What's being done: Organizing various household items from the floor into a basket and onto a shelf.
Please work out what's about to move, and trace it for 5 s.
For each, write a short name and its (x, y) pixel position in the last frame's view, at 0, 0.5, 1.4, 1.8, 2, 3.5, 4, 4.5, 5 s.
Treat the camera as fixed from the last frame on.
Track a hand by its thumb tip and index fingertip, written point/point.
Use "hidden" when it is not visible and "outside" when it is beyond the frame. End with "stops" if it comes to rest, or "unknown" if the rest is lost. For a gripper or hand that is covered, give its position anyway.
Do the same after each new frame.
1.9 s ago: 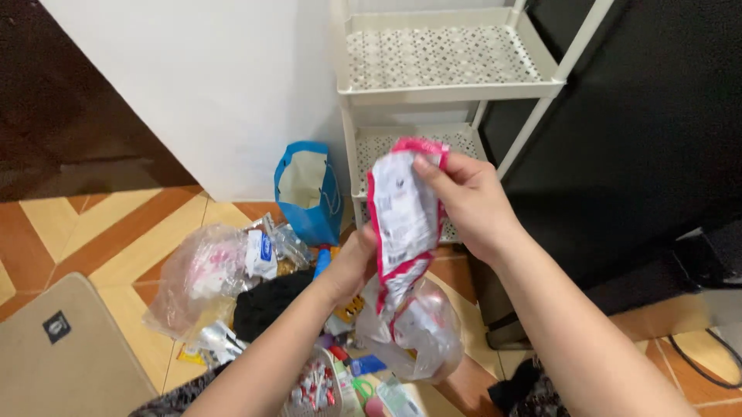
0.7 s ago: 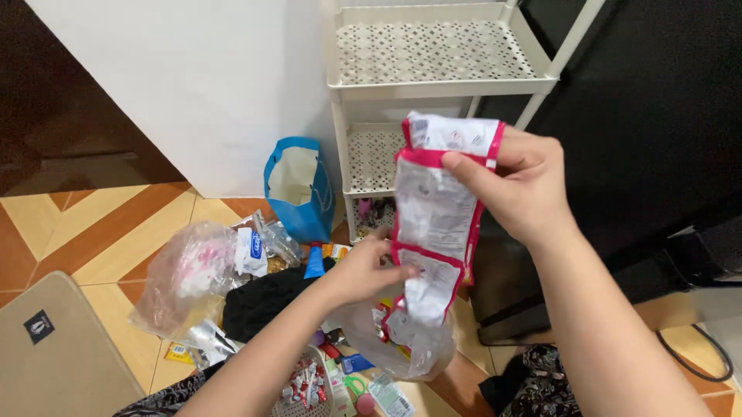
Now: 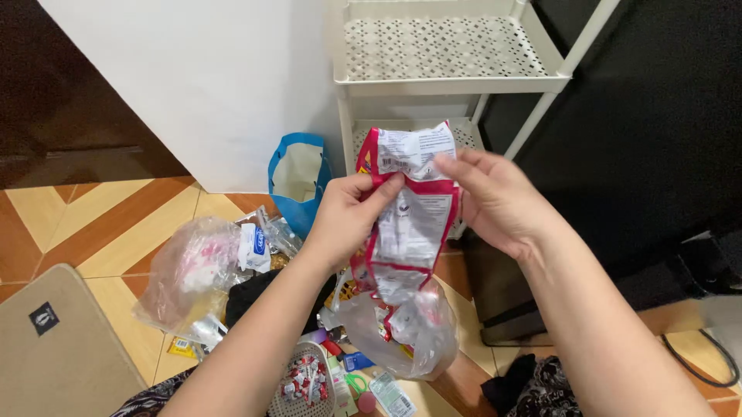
pink and white sachet strip: (409, 211) (420, 195) (451, 210) (434, 218) (422, 211) (384, 245) (390, 302) (422, 277) (438, 312)
clear plastic bag of sachets: (400, 332) (400, 332) (400, 332) (400, 332) (400, 332) (400, 332) (400, 332) (385, 304) (385, 268)
left hand: (402, 184)/(401, 202) (396, 212)/(367, 189) (439, 258)/(435, 228) (442, 265)/(425, 213) (432, 253)/(417, 198) (410, 226)/(408, 204) (393, 305)/(441, 276) (356, 290)/(338, 279) (376, 249)/(392, 254)
right hand: (441, 160)/(427, 153) (448, 131)/(432, 137) (476, 146)/(463, 133) (460, 159)/(448, 161) (452, 169)/(442, 160) (396, 243)/(391, 218) (457, 232)/(400, 249) (465, 317)/(442, 279) (465, 331)/(452, 329)

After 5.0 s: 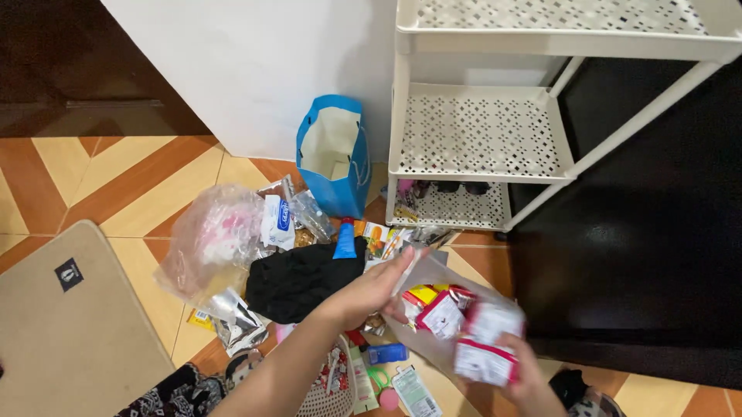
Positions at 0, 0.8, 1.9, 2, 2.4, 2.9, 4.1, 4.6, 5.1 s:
pink and white sachet strip: (487, 342) (431, 305) (461, 341) (461, 341) (461, 341) (461, 341) hidden hidden hidden
clear plastic bag of sachets: (438, 307) (470, 314) (467, 344) (468, 348) (485, 371) (472, 364) (459, 335) (493, 350) (478, 326)
left hand: (410, 252)/(426, 254) (419, 275)/(440, 273) (421, 299)/(429, 288) (425, 306)/(435, 276) (388, 264)/(397, 268) (396, 259)/(396, 274) (481, 297)/(477, 305) (467, 298)/(476, 286) (474, 266)/(477, 274)
right hand: (497, 337)/(481, 332) (428, 300)/(446, 294) (455, 369)/(485, 373) (474, 383)/(502, 383) outside (540, 363)/(539, 357) (477, 321)/(469, 318) (473, 281)/(470, 287) (478, 281)/(479, 260)

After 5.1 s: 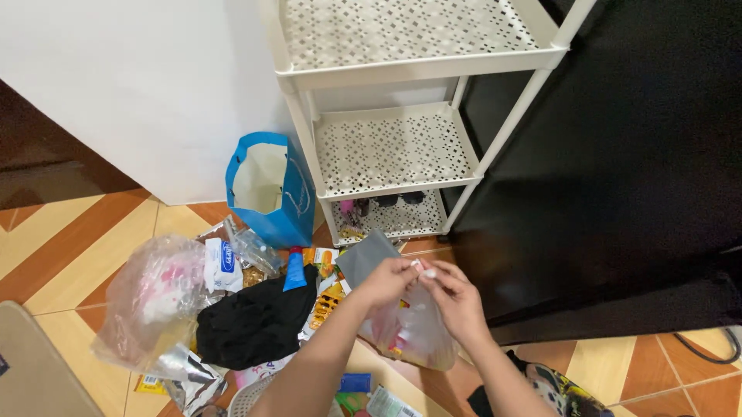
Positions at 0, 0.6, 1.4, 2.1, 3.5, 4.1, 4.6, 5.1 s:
clear plastic bag of sachets: (415, 324) (406, 321) (408, 310) (409, 313) (404, 308) (400, 312) (405, 310) (400, 315)
left hand: (422, 270)/(427, 277) (342, 296)/(343, 295) (399, 312)/(400, 295) (371, 292)/(374, 295) (400, 310)/(401, 292) (405, 305)/(402, 307) (387, 296)/(389, 286) (415, 304)/(417, 298)
right hand: (424, 283)/(423, 264) (460, 316)/(458, 312) (409, 346)/(417, 297) (434, 316)/(442, 321) (397, 339)/(406, 289) (412, 320)/(420, 318) (440, 297)/(429, 312) (417, 306)/(423, 279)

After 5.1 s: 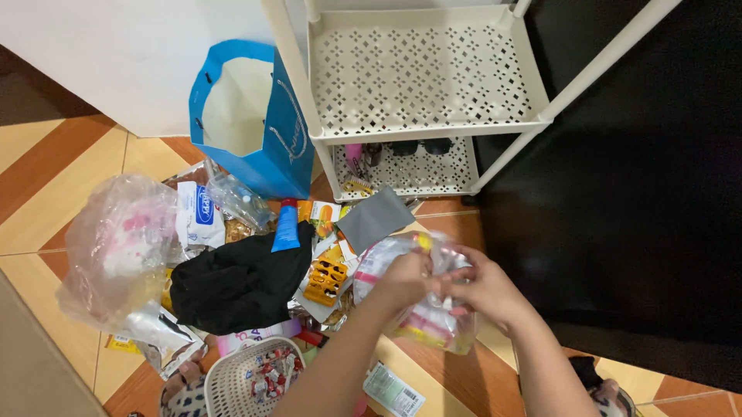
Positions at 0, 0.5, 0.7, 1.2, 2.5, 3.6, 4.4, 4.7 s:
clear plastic bag of sachets: (417, 292) (419, 289) (420, 290) (425, 291) (423, 289) (445, 286) stops
flat gray pouch: (376, 218) (376, 218) (376, 218) (376, 218) (376, 218) (376, 218) (379, 245) (352, 284)
black cloth: (239, 284) (239, 284) (239, 284) (239, 284) (239, 284) (239, 284) (199, 280) (213, 267)
orange blister pack: (326, 280) (326, 280) (326, 280) (326, 280) (326, 280) (354, 264) (385, 293) (385, 293)
orange and white turmeric packet: hidden hidden hidden hidden hidden (353, 229) (349, 255) (349, 255)
left hand: (436, 279)/(437, 272) (426, 261)/(435, 267) (433, 267)/(436, 276) (430, 278)/(432, 267) (408, 278)/(408, 274) (358, 271)/(334, 242) (275, 292)/(249, 240) (220, 281)/(212, 246)
right hand: (440, 285)/(448, 251) (453, 290)/(451, 307) (479, 249)/(489, 271) (428, 285)/(429, 277) (440, 306)/(442, 300) (462, 275)/(491, 265) (408, 261)/(415, 239) (396, 302)/(410, 267)

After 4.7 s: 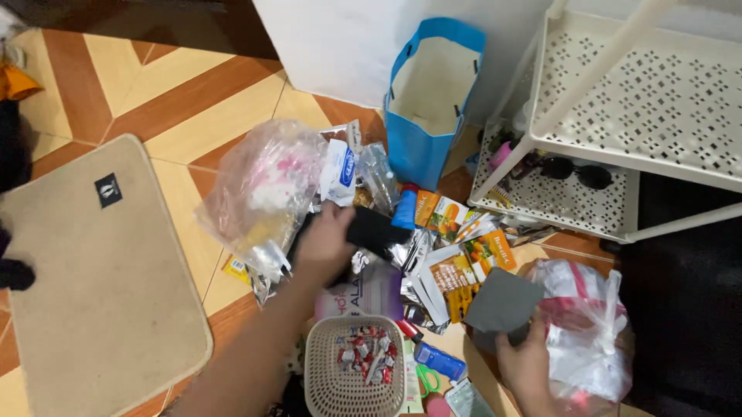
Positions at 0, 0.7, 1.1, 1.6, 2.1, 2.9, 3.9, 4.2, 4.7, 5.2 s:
clear plastic bag of sachets: (580, 330) (578, 327) (580, 337) (536, 338) (526, 304) (607, 238) (594, 221) (591, 218) (562, 214) (555, 199)
flat gray pouch: (502, 306) (617, 285) stops
pinkish translucent plastic bag: (264, 185) (226, 162) (394, 123) stops
left hand: (347, 252)/(350, 216) (351, 244)/(348, 206) (495, 313)/(480, 295) (506, 287)/(546, 289) (518, 283)/(536, 283) (524, 218)/(542, 194) (486, 180)/(520, 159) (496, 186)/(522, 155) (595, 246)/(574, 262) (586, 215)/(584, 227)
right hand: (505, 333)/(532, 303) (559, 342)/(630, 336) (617, 341)/(610, 344) (589, 348)/(586, 345) (525, 341)/(560, 275) (647, 247)/(642, 239) (621, 198)/(610, 184) (621, 196)/(596, 176) (586, 186)/(577, 160) (591, 169)/(600, 151)

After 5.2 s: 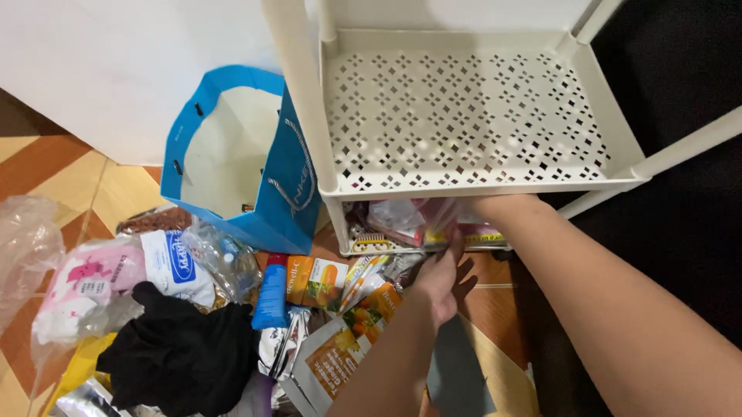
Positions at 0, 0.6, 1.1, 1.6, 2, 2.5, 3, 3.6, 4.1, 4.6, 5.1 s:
small metal hair clips: hidden hidden hidden hidden hidden hidden hidden hidden (389, 325) (360, 328) (368, 278)
left hand: (457, 232)/(464, 242) (457, 251)/(464, 243) (322, 242)/(315, 242) (342, 218)/(332, 214) (360, 187)/(362, 170) (355, 179)/(365, 170) (354, 198)/(355, 194) (303, 183)/(329, 183) (363, 324)/(372, 311) (346, 328)/(362, 314) (355, 241)/(373, 250)
right hand: (446, 183)/(453, 160) (451, 197)/(452, 181) (434, 245)/(434, 194) (344, 192)/(348, 172) (338, 198)/(341, 178) (415, 224)/(415, 204) (370, 195)/(371, 174) (355, 215)/(360, 205) (397, 316)/(388, 312) (377, 351)/(371, 333) (359, 286)/(360, 266)

